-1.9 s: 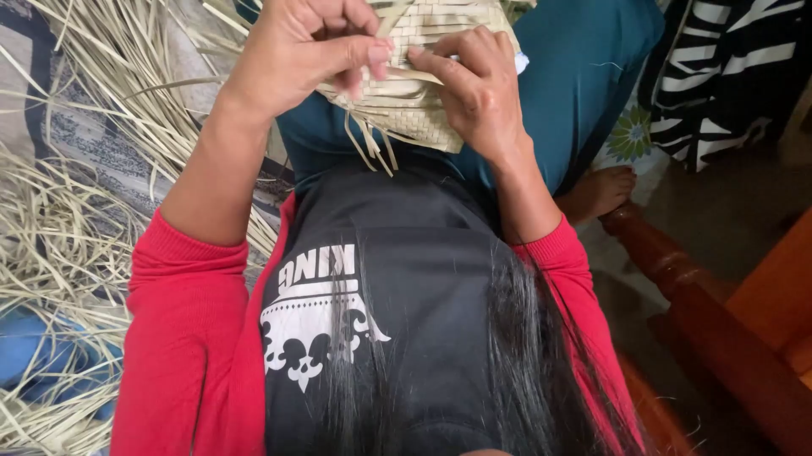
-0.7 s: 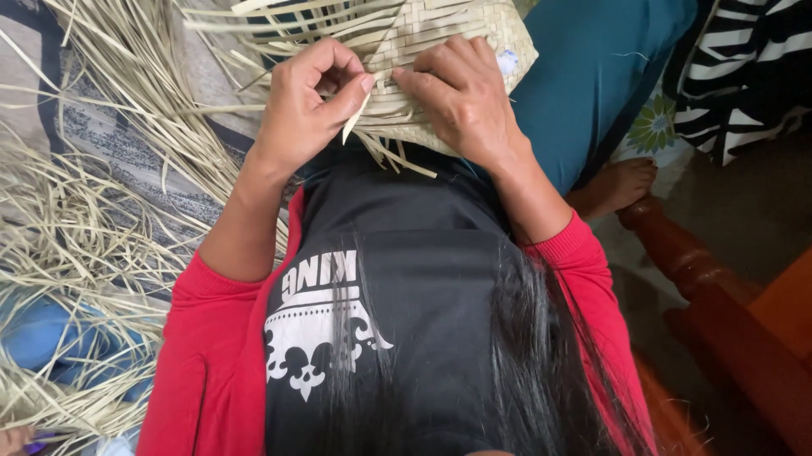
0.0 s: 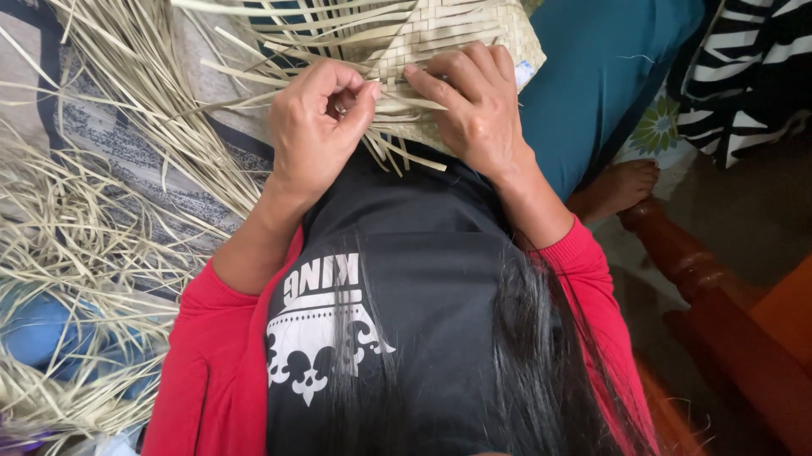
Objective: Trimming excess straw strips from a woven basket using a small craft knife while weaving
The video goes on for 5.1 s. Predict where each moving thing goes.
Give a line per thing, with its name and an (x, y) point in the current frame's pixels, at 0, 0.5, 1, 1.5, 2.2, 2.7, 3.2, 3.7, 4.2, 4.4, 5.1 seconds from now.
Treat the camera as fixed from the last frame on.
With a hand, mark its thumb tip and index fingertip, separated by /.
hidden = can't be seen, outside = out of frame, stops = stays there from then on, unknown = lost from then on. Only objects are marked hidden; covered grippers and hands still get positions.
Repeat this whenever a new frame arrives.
woven straw basket: (421, 61) (422, 61) (433, 56) (436, 56) (449, 62) (453, 62) (456, 59) (457, 62) (457, 62) (456, 61) (451, 64)
small craft knife: (521, 73) (518, 77) (536, 80) (548, 89) (451, 158) (454, 160) (445, 173) (465, 157) (464, 149) stops
left hand: (372, 88)/(358, 94) (375, 87)/(361, 94) (375, 99)/(378, 87) (380, 78)/(372, 74) (402, 105)/(388, 98) (405, 123)/(393, 114) (418, 114)/(404, 109) (392, 114)/(384, 103) (402, 103)/(388, 100) (397, 107)/(384, 101) (416, 100)/(392, 100)
right hand: (424, 93)/(406, 68) (425, 92)/(404, 72) (432, 89)/(416, 63) (443, 89)/(422, 63) (423, 135)/(418, 119) (423, 139)/(425, 128) (422, 136)/(418, 128) (429, 125)/(443, 118) stops

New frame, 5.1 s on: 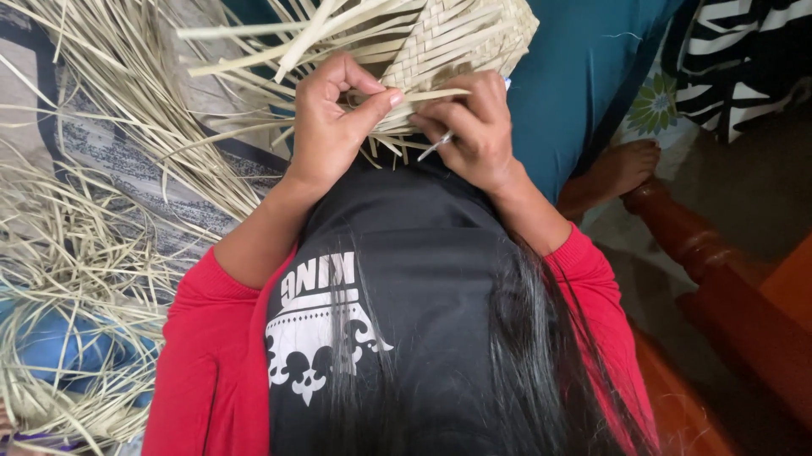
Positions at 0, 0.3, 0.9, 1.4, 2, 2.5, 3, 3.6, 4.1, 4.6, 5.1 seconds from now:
small craft knife: (445, 138) (496, 108) (454, 124) (484, 121) (464, 136) (461, 132) (459, 127) (472, 116) (480, 116) (468, 121) (457, 124)
left hand: (397, 98)/(373, 99) (374, 97)/(383, 89) (394, 129)/(397, 113) (387, 147)/(388, 127) (382, 138)/(376, 131) (398, 123)/(388, 121) (395, 131)/(390, 124) (404, 134)/(391, 122) (404, 127)/(390, 119) (409, 130)/(400, 115) (413, 134)/(394, 117)
right hand: (415, 118)/(425, 111) (472, 88)/(456, 71) (425, 109)/(437, 107) (425, 120)/(444, 106) (419, 121)/(431, 117) (424, 120)/(433, 113) (420, 115)/(433, 112) (450, 100)/(461, 95) (435, 108)/(447, 105) (445, 115)/(444, 107) (439, 136)/(435, 123)

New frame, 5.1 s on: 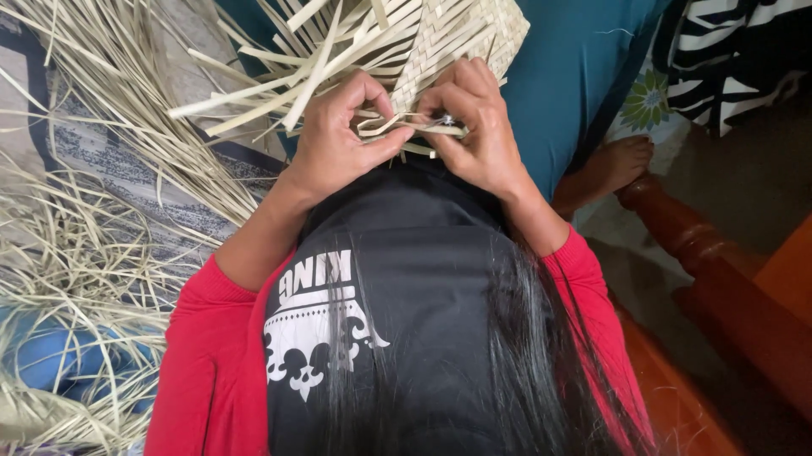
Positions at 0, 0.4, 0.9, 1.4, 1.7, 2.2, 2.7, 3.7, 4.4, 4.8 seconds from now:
small craft knife: (447, 122) (458, 117) (489, 100) (451, 121) (448, 121) (453, 122) (460, 108) (491, 94) (556, 55) (561, 56)
left hand: (403, 132)/(383, 116) (397, 128)/(385, 112) (389, 135)/(380, 114) (383, 127)/(376, 115) (404, 124)/(372, 112) (392, 121)/(380, 98) (393, 121)/(394, 101) (389, 112)/(388, 87) (404, 99)/(409, 68) (411, 98)/(425, 58)
right hand: (429, 133)/(425, 120) (431, 111)/(433, 106) (447, 85)/(460, 85) (432, 119)/(420, 109) (437, 129)/(418, 115) (397, 129)/(422, 106) (416, 105)/(437, 107) (444, 81)/(450, 67) (439, 80)/(428, 61) (451, 73)/(442, 62)

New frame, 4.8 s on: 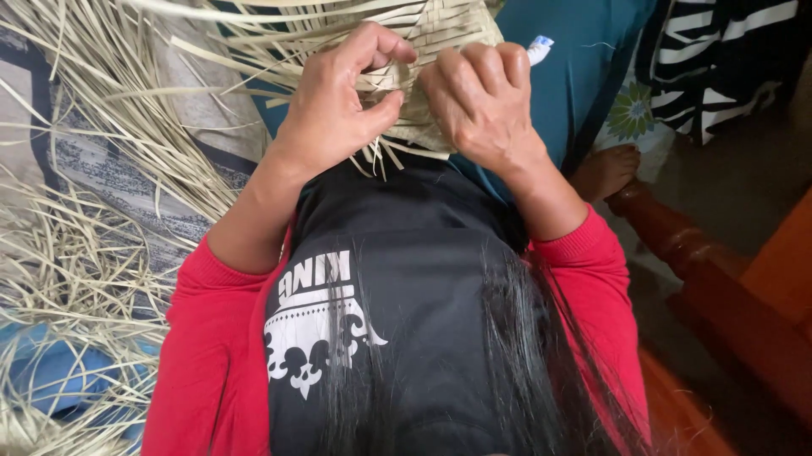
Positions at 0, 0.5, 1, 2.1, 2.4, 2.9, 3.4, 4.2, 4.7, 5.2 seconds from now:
woven straw basket: (421, 61) (426, 60) (421, 63) (419, 55) (422, 55) (424, 55) (421, 54) (423, 43) (427, 52) (422, 57)
small craft knife: (535, 52) (480, 102) (549, 55) (525, 115) (530, 109) (524, 65) (531, 120) (544, 90) (553, 71) (539, 55)
left hand: (396, 98)/(407, 59) (401, 95)/(409, 60) (362, 80)/(397, 60) (371, 100)/(399, 55) (374, 96)/(403, 43) (375, 98)/(409, 45) (378, 102)/(404, 23) (382, 84)/(385, 6) (384, 98)/(397, 14) (379, 108)/(392, 19)
right hand: (433, 74)/(424, 63) (437, 85)/(439, 47) (519, 26)/(560, 7) (426, 105)/(405, 76) (422, 101)/(405, 73) (419, 92)/(408, 86) (436, 106)/(420, 85) (443, 106)/(414, 69) (455, 98)/(421, 81) (451, 99)/(418, 91)

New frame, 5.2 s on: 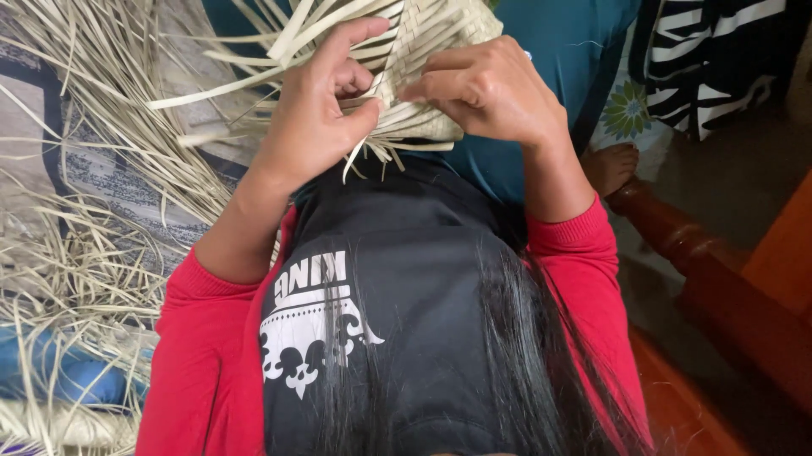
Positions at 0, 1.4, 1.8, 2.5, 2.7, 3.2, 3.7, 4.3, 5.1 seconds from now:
small craft knife: (527, 56) hidden hidden hidden hidden hidden hidden (432, 104) (435, 101)
left hand: (373, 111)/(381, 25) (356, 139)/(351, 109) (365, 118)/(355, 114) (353, 113)/(347, 112) (356, 112)/(344, 107) (369, 98)/(350, 94) (360, 105)/(355, 72) (357, 78)/(342, 68) (345, 86)/(339, 80)
right hand: (442, 101)/(410, 94) (412, 107)/(403, 101) (411, 106)/(401, 96) (404, 107)/(396, 97) (406, 106)/(395, 96) (409, 102)/(394, 91) (414, 99)/(394, 87) (412, 115)/(411, 91) (412, 108)/(407, 87)

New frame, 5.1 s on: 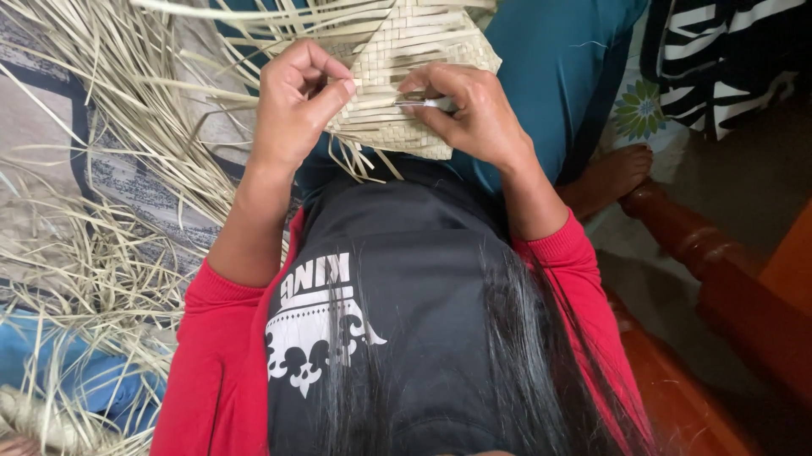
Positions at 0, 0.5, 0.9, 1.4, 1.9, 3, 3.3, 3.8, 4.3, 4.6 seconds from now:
woven straw basket: (406, 66) (407, 65) (410, 60) (411, 56) (408, 69) (396, 74) (400, 68) (403, 51) (400, 73) (403, 31)
small craft knife: (434, 104) (425, 108) (427, 112) (429, 115) (470, 98) (448, 103) (425, 113) (446, 89) (472, 56) (487, 36)
left hand: (348, 89)/(343, 83) (365, 98)/(351, 97) (377, 109)/(359, 107) (387, 126)/(383, 101) (382, 121)/(370, 104) (357, 117)/(328, 130) (375, 116)/(369, 92) (358, 104)/(339, 97) (390, 126)/(370, 112) (379, 61)/(369, 64)
right hand: (412, 110)/(407, 90) (399, 113)/(401, 94) (396, 112)/(408, 109) (419, 114)/(422, 106) (457, 89)/(462, 89) (418, 107)/(436, 105) (401, 133)/(404, 105) (414, 100)/(418, 84) (404, 108)/(426, 94) (453, 54)/(469, 35)

